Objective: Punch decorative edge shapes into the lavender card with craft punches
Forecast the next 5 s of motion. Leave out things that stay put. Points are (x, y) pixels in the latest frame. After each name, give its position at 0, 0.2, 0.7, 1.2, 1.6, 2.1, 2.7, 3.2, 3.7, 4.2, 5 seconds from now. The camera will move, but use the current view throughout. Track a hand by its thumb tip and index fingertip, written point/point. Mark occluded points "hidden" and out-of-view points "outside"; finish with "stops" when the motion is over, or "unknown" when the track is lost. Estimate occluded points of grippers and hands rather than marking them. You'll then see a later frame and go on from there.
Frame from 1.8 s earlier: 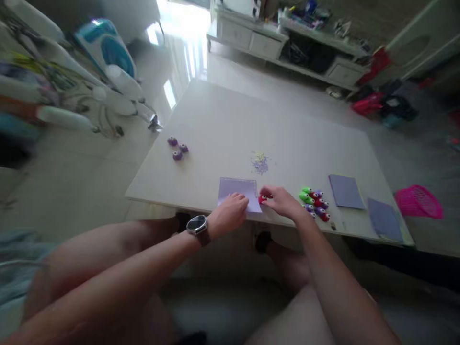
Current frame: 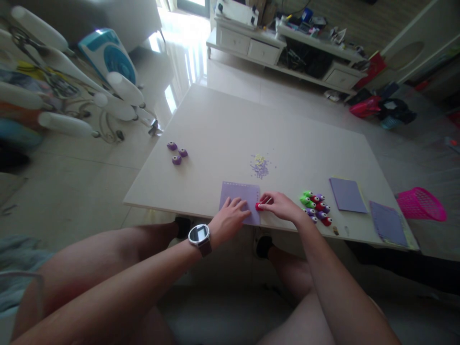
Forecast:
red craft punch: (258, 206) (258, 206) (259, 205) (262, 205) (267, 206) (273, 208) (271, 210) (271, 208) (257, 192) (275, 170) (268, 160)
left hand: (243, 220)/(252, 215) (244, 221)/(252, 215) (243, 221)/(251, 216) (242, 221)/(251, 216) (242, 221)/(250, 217) (238, 220)/(251, 210) (237, 221)/(251, 209) (238, 223)/(252, 209) (263, 200)/(262, 187) (276, 179)/(277, 166) unknown
right hand: (257, 207)/(259, 206) (257, 207)/(259, 205) (258, 208)/(262, 203) (260, 207)/(264, 202) (269, 212)/(264, 206) (277, 210)/(271, 209) (271, 205)/(262, 198) (275, 212)/(269, 209) (261, 192)/(263, 186) (274, 173)/(277, 165) (266, 163)/(273, 156)

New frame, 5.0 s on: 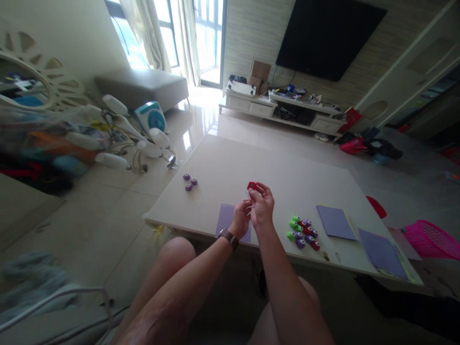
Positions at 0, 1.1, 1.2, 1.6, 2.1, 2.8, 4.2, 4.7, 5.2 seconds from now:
right hand: (251, 188)/(258, 184) (261, 186)/(266, 181) (258, 187)/(264, 182) (255, 190)/(262, 184) (256, 190)/(261, 184) (256, 190)/(262, 183) stops

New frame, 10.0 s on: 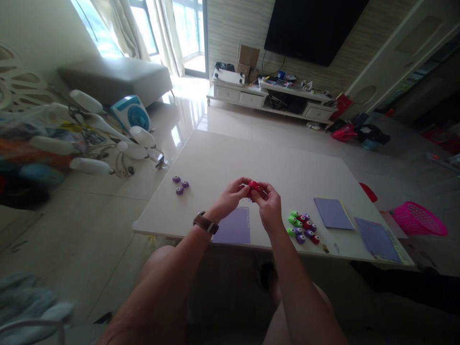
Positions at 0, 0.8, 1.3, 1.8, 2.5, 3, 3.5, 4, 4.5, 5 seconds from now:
red craft punch: (254, 186) (255, 186) (253, 185) (254, 194) (261, 211) (243, 213) (207, 205) (197, 195) (188, 185) (188, 185)
left hand: (253, 186)/(253, 185) (254, 185)/(254, 185) (252, 181)/(257, 183) (250, 193)/(250, 192) (240, 234)/(246, 228) (246, 222)/(244, 214) (206, 207)/(208, 206) (209, 210)/(206, 212) (203, 203)/(194, 193) (216, 207)/(213, 197)
right hand: (251, 188)/(255, 185) (252, 187)/(256, 185) (247, 188)/(259, 185) (249, 196)/(257, 193) (258, 213)/(256, 210) (242, 218)/(241, 216) (241, 222)/(236, 218) (243, 226)/(239, 224) (244, 227)/(240, 224) (257, 220)/(255, 216)

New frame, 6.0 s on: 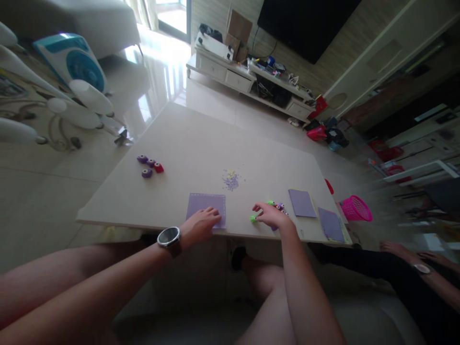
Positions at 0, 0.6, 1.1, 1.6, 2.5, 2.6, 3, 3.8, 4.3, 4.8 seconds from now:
green craft punch: (254, 218) (241, 219) (233, 217) (233, 218) (233, 218) (232, 217) (232, 218) stops
left hand: (208, 227)/(218, 226) (213, 227)/(217, 231) (214, 225)/(219, 228) (215, 224)/(220, 227) (216, 224)/(220, 227) (216, 224)/(220, 227) (216, 225)/(220, 228) (217, 224)/(214, 221) (217, 227)/(215, 223) (229, 220)/(216, 223)
right hand: (260, 220)/(254, 213) (248, 222)/(239, 219) (239, 219)/(231, 217) (239, 220)/(231, 219) (238, 219)/(230, 218) (239, 219)/(230, 218) (237, 220)/(229, 218) (231, 220)/(233, 219) stops

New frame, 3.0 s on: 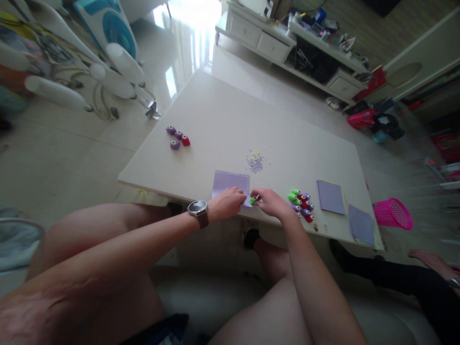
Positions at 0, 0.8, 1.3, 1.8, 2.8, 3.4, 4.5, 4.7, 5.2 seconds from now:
green craft punch: (253, 200) (250, 201) (249, 202) (249, 200) (252, 202) (259, 198) (264, 204) stops
left hand: (237, 204)/(240, 208) (238, 204)/(235, 201) (237, 206)/(236, 203) (250, 202)/(236, 203) (247, 199)/(238, 201) (238, 202)/(238, 202) stops
right hand: (258, 203)/(250, 200) (251, 202)/(253, 202) (250, 202)/(252, 201) (249, 202)/(252, 200) (253, 202)/(257, 201) (262, 201)/(257, 198) (264, 197)/(259, 191) (263, 195)/(257, 190) (265, 183)/(263, 177)

